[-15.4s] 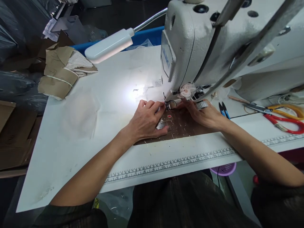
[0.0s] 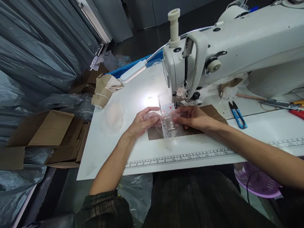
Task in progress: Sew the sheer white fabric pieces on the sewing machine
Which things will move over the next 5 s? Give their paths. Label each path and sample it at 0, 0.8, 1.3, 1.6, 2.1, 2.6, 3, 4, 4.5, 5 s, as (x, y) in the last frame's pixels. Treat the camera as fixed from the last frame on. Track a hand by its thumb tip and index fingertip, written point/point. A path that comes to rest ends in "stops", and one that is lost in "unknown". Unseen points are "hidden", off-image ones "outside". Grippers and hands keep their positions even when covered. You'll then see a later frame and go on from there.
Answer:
sheer white fabric piece: (163, 122) (164, 123) (165, 122) (161, 118) (145, 117) (147, 106) stops
left hand: (161, 119)/(160, 111) (162, 125)/(162, 114) (163, 125)/(161, 114) (156, 114)/(147, 99) (143, 103)/(145, 102) (149, 98)/(148, 88) (150, 99)/(149, 90) (152, 102)/(151, 92) (150, 100)/(149, 91) (149, 100)/(148, 91)
right hand: (171, 121)/(171, 117) (171, 125)/(170, 121) (171, 121)/(171, 118) (173, 124)/(174, 114) (142, 107)/(145, 109) (149, 100)/(150, 102) (148, 99)/(151, 101) (152, 101)/(154, 101) (152, 100)/(152, 100) (152, 103)/(154, 103)

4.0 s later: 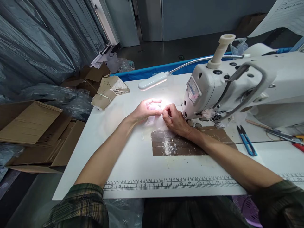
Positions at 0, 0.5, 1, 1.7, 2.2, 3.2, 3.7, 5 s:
sheer white fabric piece: (156, 118) (156, 119) (156, 118) (154, 161) outside outside outside outside
left hand: (164, 114)/(162, 103) (163, 112)/(160, 102) (161, 112)/(159, 102) (174, 154)/(167, 129) outside/(218, 217) outside/(215, 209) outside/(215, 203) outside/(229, 209)
right hand: (164, 113)/(166, 113) (164, 112)/(163, 112) (164, 115)/(166, 115) (172, 158)/(173, 154) outside outside outside outside

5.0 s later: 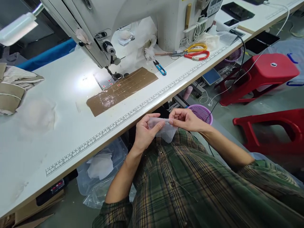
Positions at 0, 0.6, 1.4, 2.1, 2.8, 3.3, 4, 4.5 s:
sheer white fabric piece: (164, 128) (165, 127) (163, 128) (164, 130) (164, 128) (173, 118) (183, 105) (245, 96)
left hand: (166, 124)/(160, 116) (165, 123)/(160, 123) (163, 124)/(157, 121) (165, 123)/(163, 122) (162, 120)/(162, 119) (175, 112)/(173, 110) (189, 101)/(183, 96) (257, 98)/(248, 88)
right hand: (168, 125)/(171, 124) (170, 121)/(170, 121) (167, 118)/(168, 119) (165, 123)/(168, 124) (166, 120)/(169, 122) (178, 114)/(179, 115) (191, 100)/(190, 103) (269, 93)/(255, 100)

